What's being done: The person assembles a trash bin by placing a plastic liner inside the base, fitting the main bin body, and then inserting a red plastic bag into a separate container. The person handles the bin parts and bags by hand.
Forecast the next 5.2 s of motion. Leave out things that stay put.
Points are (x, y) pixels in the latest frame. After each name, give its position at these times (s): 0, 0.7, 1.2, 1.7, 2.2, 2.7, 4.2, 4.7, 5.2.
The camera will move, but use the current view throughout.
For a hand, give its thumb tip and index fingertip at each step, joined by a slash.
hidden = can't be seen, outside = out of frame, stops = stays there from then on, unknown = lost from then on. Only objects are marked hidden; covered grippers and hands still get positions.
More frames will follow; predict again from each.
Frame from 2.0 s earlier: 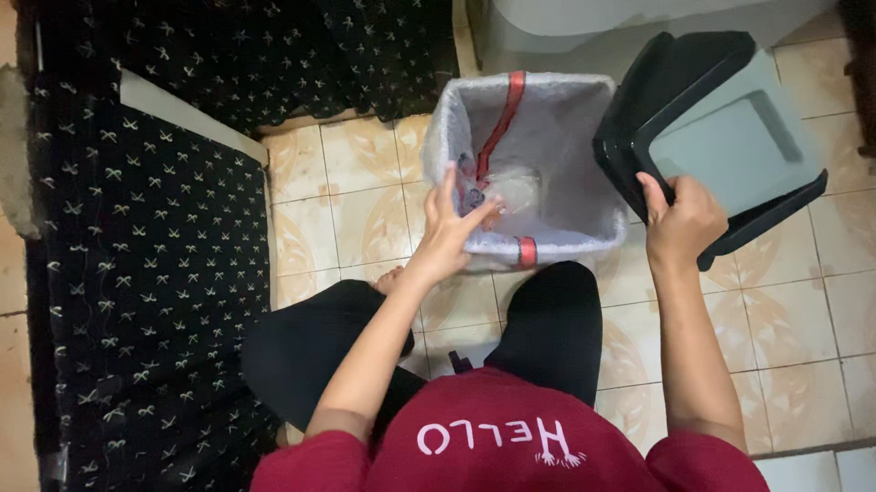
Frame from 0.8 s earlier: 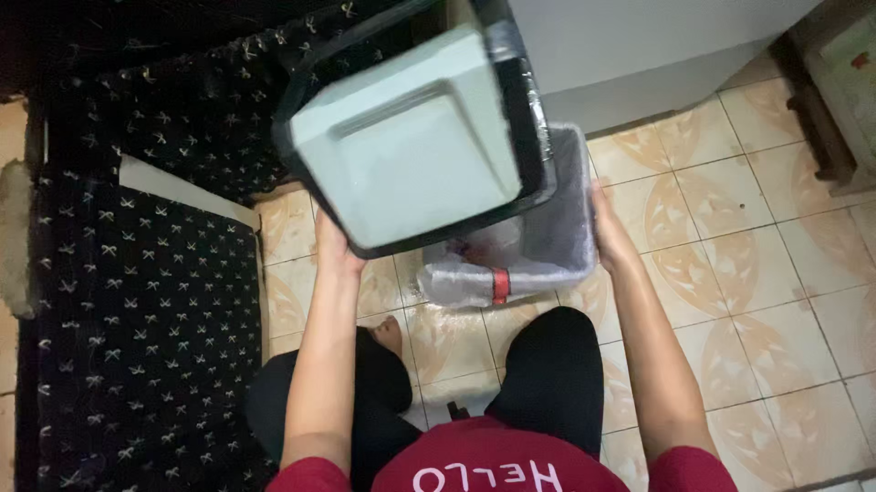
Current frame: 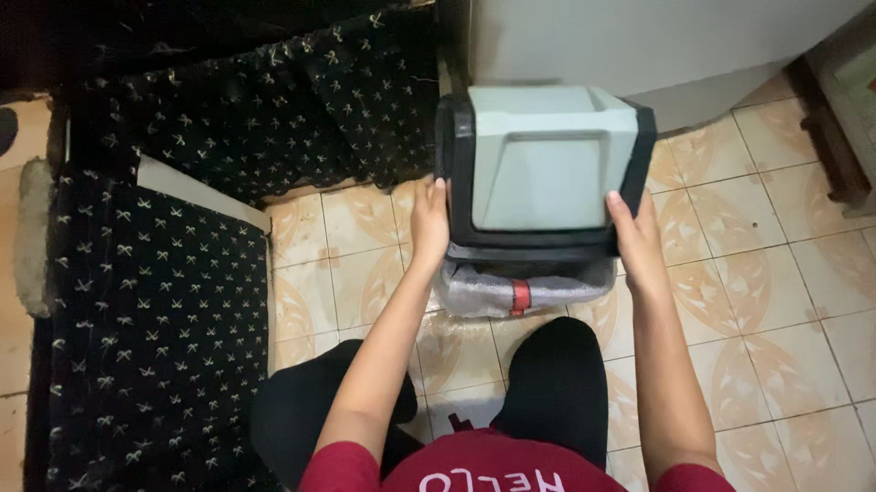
large trash bin with clear liner: (524, 280) (524, 280) (524, 280) (524, 280) (536, 278) (555, 319) (636, 289) (662, 308) (649, 304)
black swing lid with pale green flap: (542, 171) (535, 202) (528, 187) (527, 207) (546, 192) (589, 231) (677, 191) (673, 203) (682, 192)
left hand: (439, 179)/(447, 179) (438, 217)/(435, 206) (436, 223)/(439, 213) (493, 221)/(453, 158) (506, 242)/(478, 192) (519, 290)/(491, 214) (581, 196)/(552, 184) (589, 181)/(575, 148) (595, 165)/(592, 132)
right hand: (614, 195)/(618, 177) (600, 233)/(615, 218) (584, 236)/(593, 220) (518, 249)/(525, 239) (605, 195)/(644, 159) (663, 264)/(697, 254) (725, 265)/(756, 279) (711, 264)/(737, 261) (723, 265)/(746, 267)

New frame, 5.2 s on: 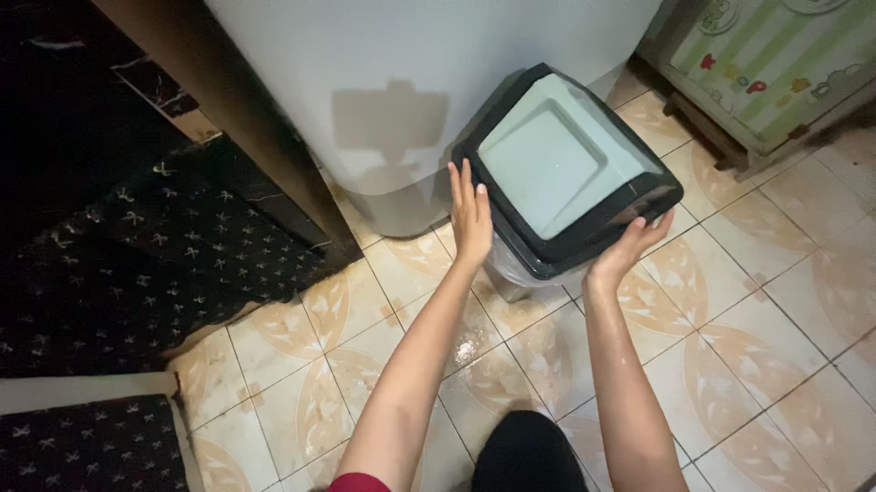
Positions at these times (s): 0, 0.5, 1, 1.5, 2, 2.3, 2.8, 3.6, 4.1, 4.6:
large trash bin with clear liner: (520, 276) (445, 171) hidden hidden hidden hidden hidden hidden hidden hidden
black swing lid with pale green flap: (564, 171) (556, 166) (577, 61) stops
left hand: (480, 186)/(464, 161) (476, 194)/(470, 167) (483, 169)/(451, 149) outside unknown
right hand: (643, 216)/(671, 209) (633, 216)/(662, 202) (637, 167)/(676, 145) unknown

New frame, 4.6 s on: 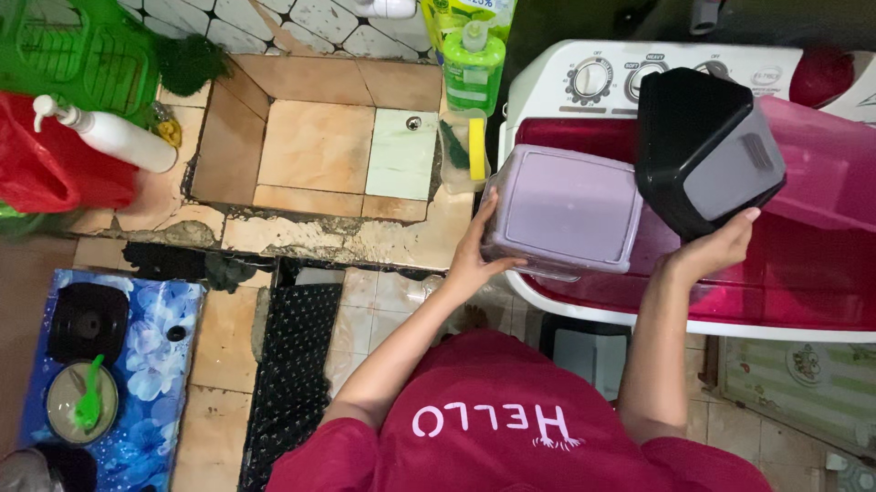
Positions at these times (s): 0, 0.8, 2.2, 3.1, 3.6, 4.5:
small lilac bin: (564, 209) (541, 242) (494, 225) (301, 157) (271, 99) (279, 125)
small black swing lid with grey flap: (709, 150) (658, 176) (612, 186) stops
left hand: (523, 264)/(493, 194) (501, 286)/(476, 223) (447, 257)/(428, 214) (266, 197)/(296, 185) (250, 148)/(301, 163) (239, 134)/(282, 142)
right hand: (759, 214)/(735, 193) (699, 221)/(709, 214) (558, 243)/(560, 240) (288, 164)/(292, 142) (254, 174)/(245, 170) (279, 196)/(270, 189)

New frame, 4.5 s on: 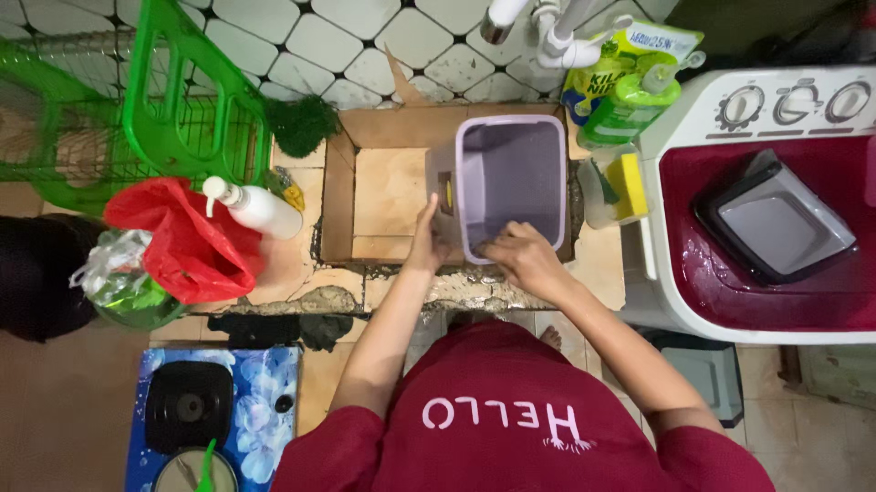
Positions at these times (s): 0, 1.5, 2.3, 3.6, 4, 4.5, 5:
small lilac bin: (504, 189) (503, 185) (523, 197) (526, 171) (561, 141) (525, 177) (558, 198)
left hand: (429, 197)/(452, 199) (406, 179)/(421, 172) (399, 173)/(422, 171) (398, 216)/(442, 206) (401, 203)/(429, 213) (440, 186)/(465, 196) (463, 199)/(481, 179)
right hand: (496, 260)/(486, 254) (587, 199)/(559, 197) (544, 235)/(580, 228) (513, 266)/(524, 272) (534, 244)/(559, 251) (548, 271)/(557, 273) (609, 203)/(576, 201)

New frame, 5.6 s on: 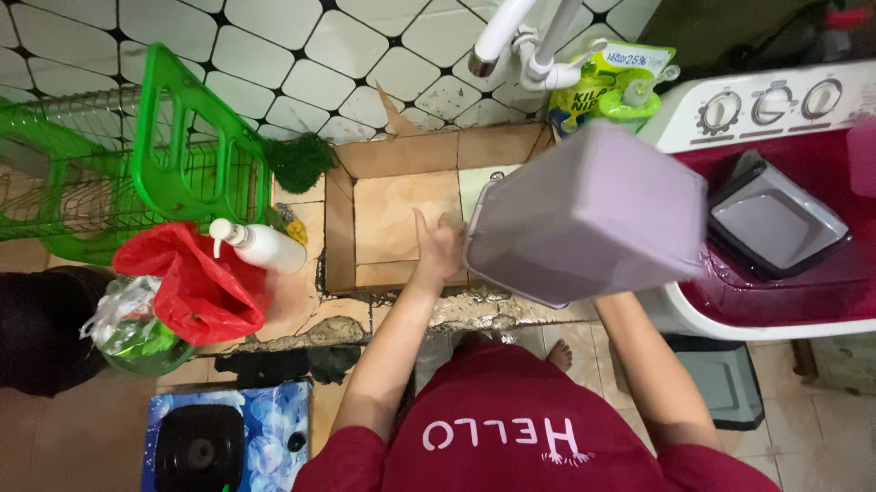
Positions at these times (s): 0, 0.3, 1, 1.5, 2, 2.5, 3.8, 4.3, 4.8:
small lilac bin: (586, 219) (552, 226) (531, 208) (543, 212) (545, 197) (546, 191) (566, 276) (586, 281) (610, 274)
left hand: (413, 212)/(461, 208) (423, 214)/(458, 222) (428, 217)/(467, 201) (449, 212)/(488, 203) (434, 213)/(473, 200) (421, 226)/(464, 216) (501, 279)/(501, 239) (527, 314)/(501, 260) (426, 294)/(417, 281)
right hand: (597, 200)/(570, 203) (591, 200)/(567, 205) (560, 230)/(586, 238) (585, 216)/(605, 225) (632, 210)/(625, 222) (671, 215)/(638, 218) (639, 337)/(645, 314) (687, 306)/(689, 301) (503, 363)/(503, 354)

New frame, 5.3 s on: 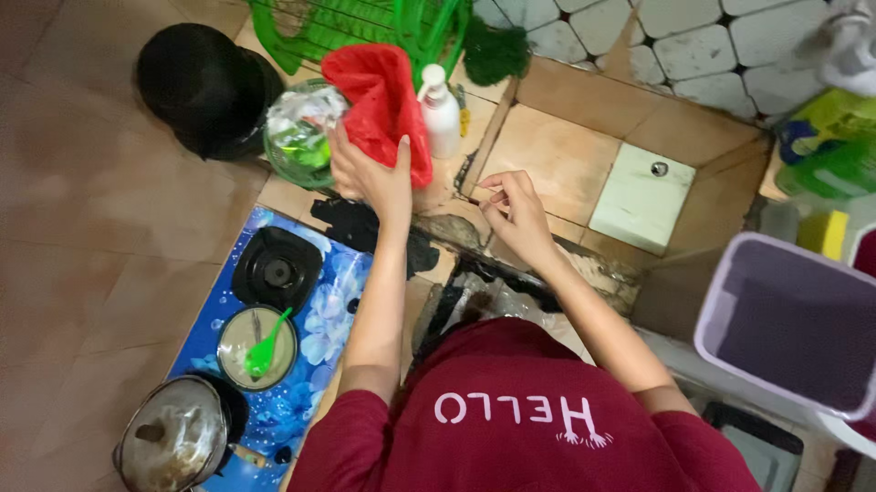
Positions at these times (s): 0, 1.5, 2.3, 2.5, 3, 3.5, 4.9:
red plastic bag: (381, 107) (396, 158) (543, 116) (536, 152) (565, 146) (564, 171) (574, 130)
white pump bottle: (439, 118) (447, 66) (462, 76) stops
left hand: (405, 139)/(340, 121) (320, 173)/(312, 149) (461, 138)/(457, 122) (490, 130)/(496, 119) (489, 137)/(490, 127) (491, 152)/(498, 154) (506, 111)/(532, 102)
right hand: (484, 207)/(485, 186) (431, 90)/(459, 29) (613, 149)/(618, 129) (555, 194)/(588, 158) (633, 187)/(642, 171) (616, 148)/(633, 137) (628, 142)/(635, 137)

